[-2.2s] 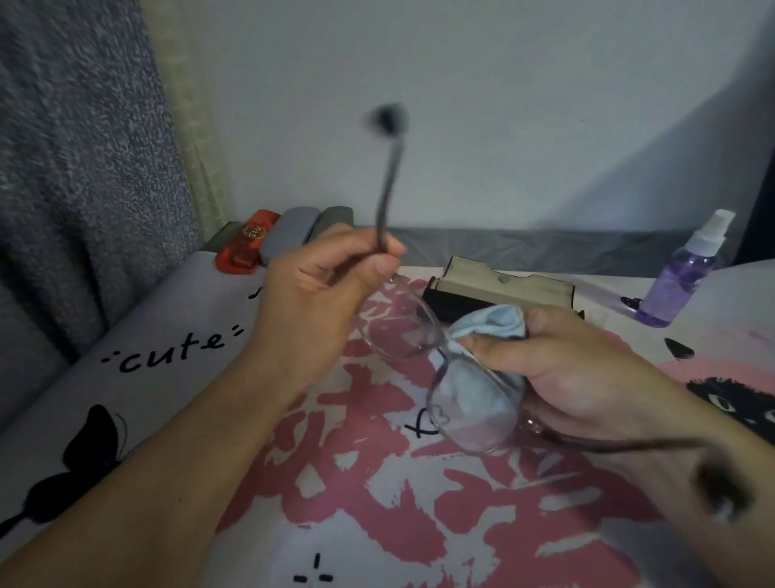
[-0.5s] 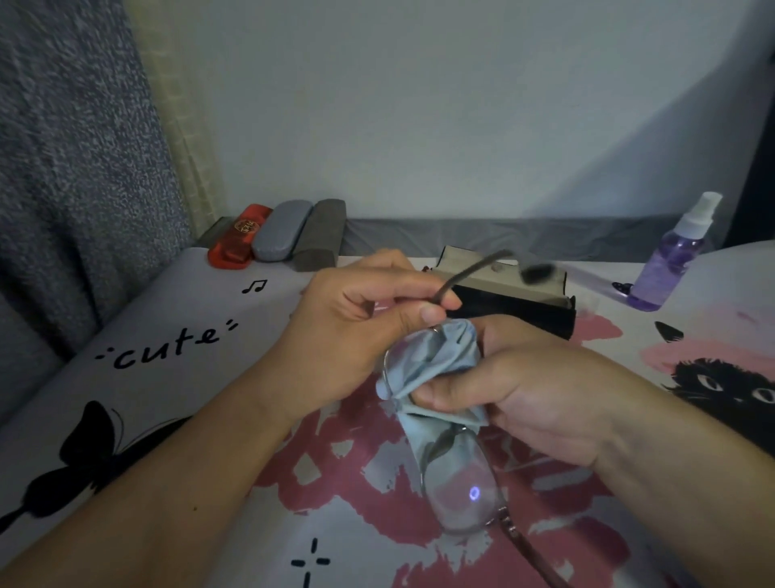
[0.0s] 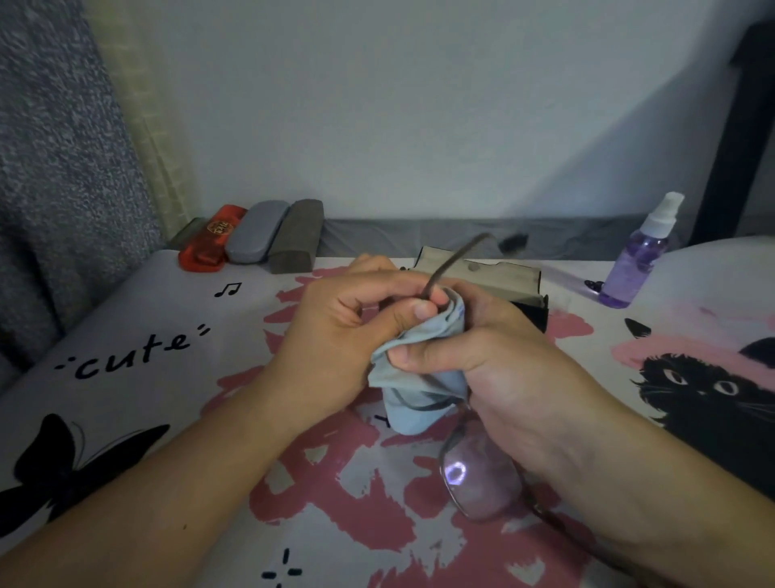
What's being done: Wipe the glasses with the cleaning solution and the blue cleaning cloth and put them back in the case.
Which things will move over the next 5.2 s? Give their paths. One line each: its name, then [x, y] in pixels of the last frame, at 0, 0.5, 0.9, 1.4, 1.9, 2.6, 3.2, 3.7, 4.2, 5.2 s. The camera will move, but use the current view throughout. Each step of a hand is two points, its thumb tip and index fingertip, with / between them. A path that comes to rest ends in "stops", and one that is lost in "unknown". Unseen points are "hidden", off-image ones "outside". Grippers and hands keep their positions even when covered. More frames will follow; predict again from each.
clear-framed glasses: [460, 412] [454, 393] [443, 438] [470, 402] [445, 408] [447, 363] [436, 346] [392, 308] [398, 326] [387, 330]
light blue cleaning cloth: [419, 370] [427, 355] [429, 397] [431, 364] [446, 384] [480, 298] [465, 275] [435, 327] [424, 386] [407, 375]
left hand: [429, 300]/[444, 288] [399, 291]/[415, 280] [428, 316]/[447, 312] [425, 295]/[440, 292] [411, 292]/[426, 279] [396, 274]/[415, 256] [374, 256]/[386, 244] [320, 227]/[331, 218] [341, 242]/[352, 229] [335, 241]/[345, 222]
right hand: [388, 366]/[391, 305] [412, 355]/[392, 323] [409, 420]/[389, 383] [399, 350]/[409, 264] [428, 394]/[387, 329] [467, 267]/[478, 254] [485, 227]/[517, 269] [440, 269]/[433, 311] [440, 377]/[400, 361] [426, 421]/[395, 386]

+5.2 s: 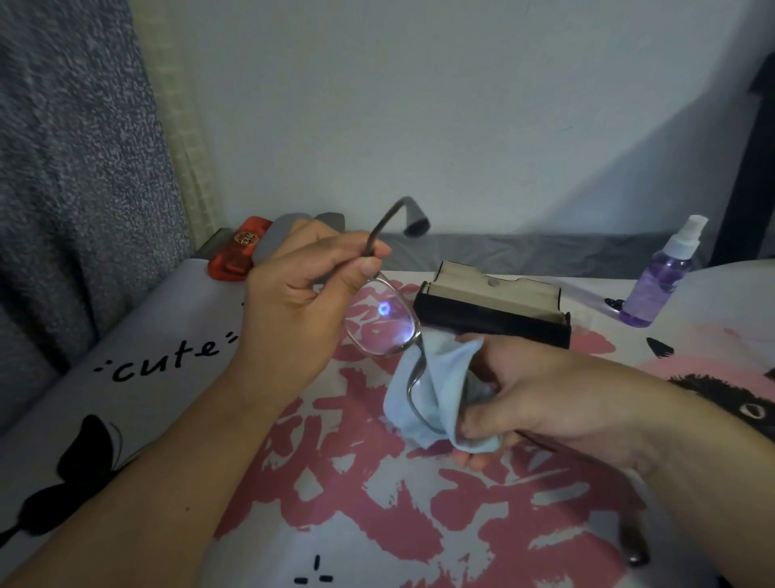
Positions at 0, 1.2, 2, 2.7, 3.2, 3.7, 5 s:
clear-framed glasses: [417, 344] [409, 345] [418, 346] [413, 353] [421, 355] [414, 361] [423, 349]
light blue cleaning cloth: [434, 388] [418, 392] [422, 395] [439, 404] [436, 386] [444, 427] [445, 386]
left hand: [368, 258]/[379, 239] [367, 252]/[377, 231] [382, 256]/[393, 244] [371, 259]/[384, 250] [377, 269]/[392, 260] stops
right hand: [452, 434]/[422, 398] [419, 428]/[399, 408] [403, 410]/[390, 390] [446, 448]/[412, 421] [427, 387]/[410, 375] [442, 461]/[421, 452] [439, 382]/[432, 399]

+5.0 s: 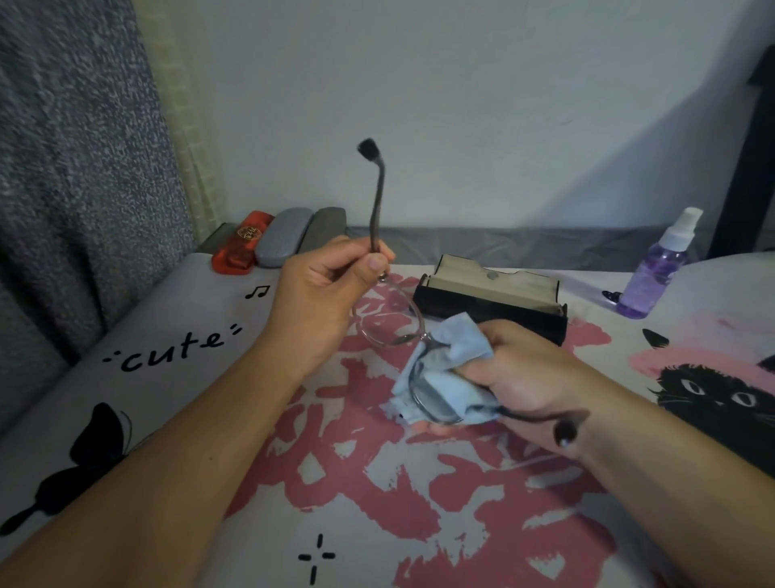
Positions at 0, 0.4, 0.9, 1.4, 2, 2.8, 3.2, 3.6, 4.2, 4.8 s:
clear-framed glasses: [423, 338] [406, 347] [419, 334] [371, 252] [412, 259] [443, 259] [450, 271] [459, 264] [457, 295] [421, 346]
light blue cleaning cloth: [443, 373] [445, 419] [451, 373] [454, 364] [480, 362] stops
left hand: [383, 258]/[396, 255] [376, 254]/[388, 247] [374, 255]/[387, 248] [282, 211]/[292, 204] [311, 222]/[325, 210] [340, 231]/[348, 220] [359, 240]/[371, 234] [376, 261]/[375, 226] [383, 295]/[403, 280] [364, 294]/[376, 285]
right hand: [438, 370]/[431, 386] [428, 433]/[435, 444] [434, 363]/[426, 384] [455, 366]/[439, 367] [518, 246]/[502, 235] [556, 224]/[539, 214] [549, 225]/[535, 215] [546, 236]/[553, 210] [536, 239]/[524, 210] [459, 329]/[440, 340]

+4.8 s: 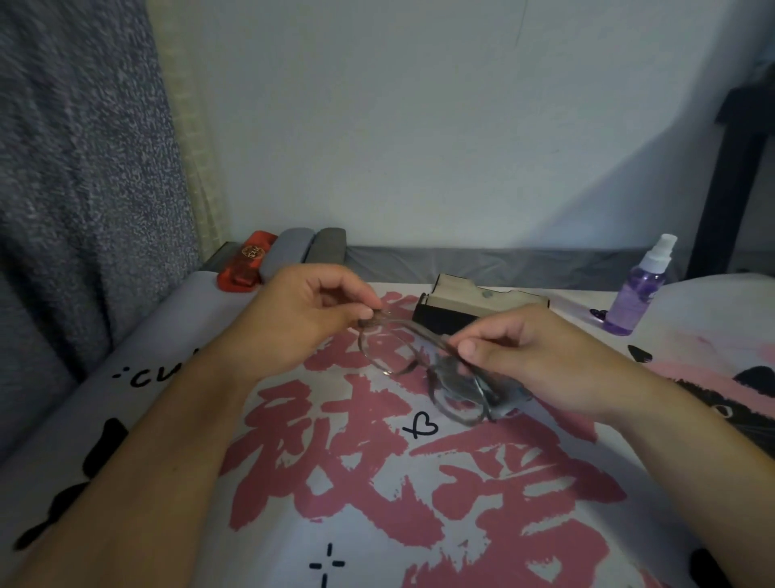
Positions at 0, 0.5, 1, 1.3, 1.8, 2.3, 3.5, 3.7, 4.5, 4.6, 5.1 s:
clear-framed glasses: [424, 361] [302, 338] [285, 345] stops
light blue cleaning cloth: [482, 388] [482, 388] [482, 388] [455, 358] [480, 348] [428, 342] [465, 334] [453, 335] [462, 327] [471, 308] hidden
black glasses case with beige lining: [482, 307] [482, 307] [468, 315] [496, 313] stops
left hand: [368, 312]/[380, 304] [155, 227]/[163, 202] [390, 309]/[413, 294] [424, 339]/[438, 313] [430, 295]/[448, 300] [394, 282]/[418, 278] [379, 299]/[406, 311] [373, 290]/[399, 307] [396, 308]/[424, 311] [399, 279]/[434, 292] [441, 303]/[447, 310]
right hand: [458, 345]/[440, 356] [361, 352]/[348, 355] [502, 296]/[498, 311] [429, 349]/[441, 315] [556, 280]/[529, 225] [495, 300]/[465, 305] [538, 295]/[531, 305] [534, 296]/[516, 313] [520, 334]/[507, 331] [532, 317]/[510, 316] [528, 312]/[515, 323]

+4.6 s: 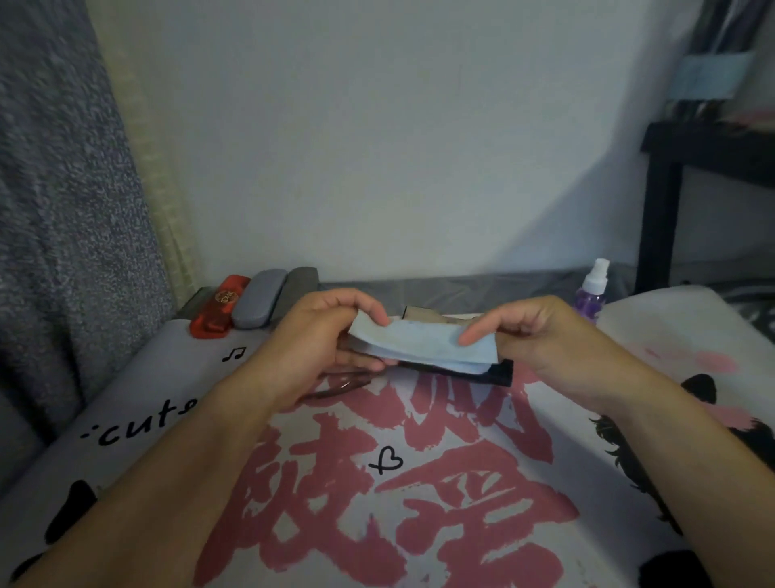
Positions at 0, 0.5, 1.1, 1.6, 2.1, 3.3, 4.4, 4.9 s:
clear-framed glasses: [333, 387] [333, 387] [333, 387] [312, 392] [447, 301] [439, 347] [444, 355] hidden
left hand: [358, 318]/[389, 329] [406, 335]/[412, 341] [351, 316]/[384, 313] [255, 393]/[256, 397] [397, 344]/[400, 340] [392, 357]/[396, 308] [417, 392]/[397, 301] [393, 377]/[412, 306]
right hand: [484, 345]/[461, 347] [486, 338]/[475, 349] [472, 327]/[496, 355] [390, 390]/[388, 394] [460, 308]/[436, 308] [450, 336]/[442, 337] [528, 360]/[501, 314] [567, 323]/[551, 295]

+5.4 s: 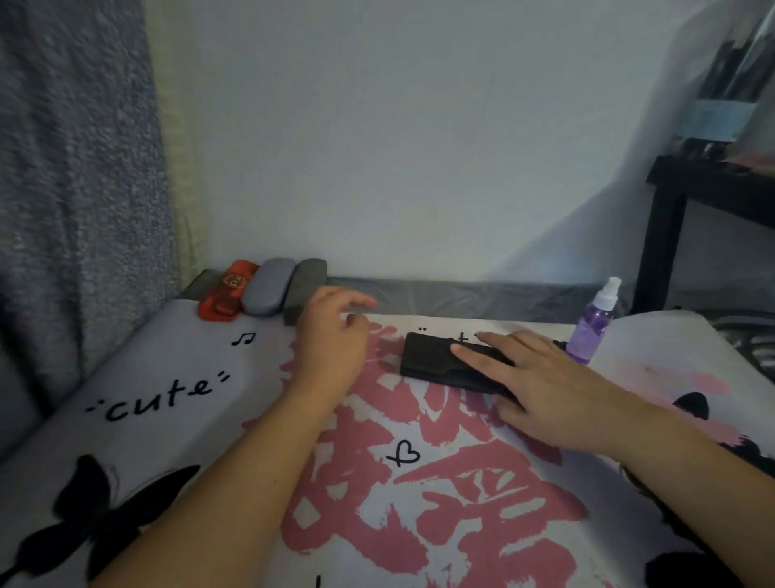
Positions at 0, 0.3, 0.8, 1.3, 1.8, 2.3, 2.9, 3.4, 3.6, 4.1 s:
black glasses case with beige lining: [458, 363] [414, 309] [349, 280] [359, 287] stops
purple spray bottle: [592, 327] [592, 327] [592, 327] [592, 327] [592, 327] [605, 320] [551, 351] [557, 337] [619, 261] [743, 111]
small clear bottle cap: hidden hidden hidden hidden hidden [695, 338] [601, 337] [576, 304] [662, 213] [771, 58]
left hand: [352, 317]/[378, 304] [277, 309]/[291, 286] [287, 303]/[298, 285] [392, 325]/[392, 307] [381, 328]/[373, 306] [624, 332]/[609, 321] [553, 366]/[560, 331] [553, 355]/[569, 315] [527, 346]/[518, 288] [480, 333]/[491, 305]
right hand: [487, 392]/[456, 337] [430, 340]/[418, 289] [342, 282]/[366, 274] [517, 371]/[495, 342] [620, 380]/[634, 375] [675, 321]/[685, 313] [591, 344]/[599, 327] [541, 341]/[544, 332] [621, 243]/[623, 245] [746, 95]/[753, 107]

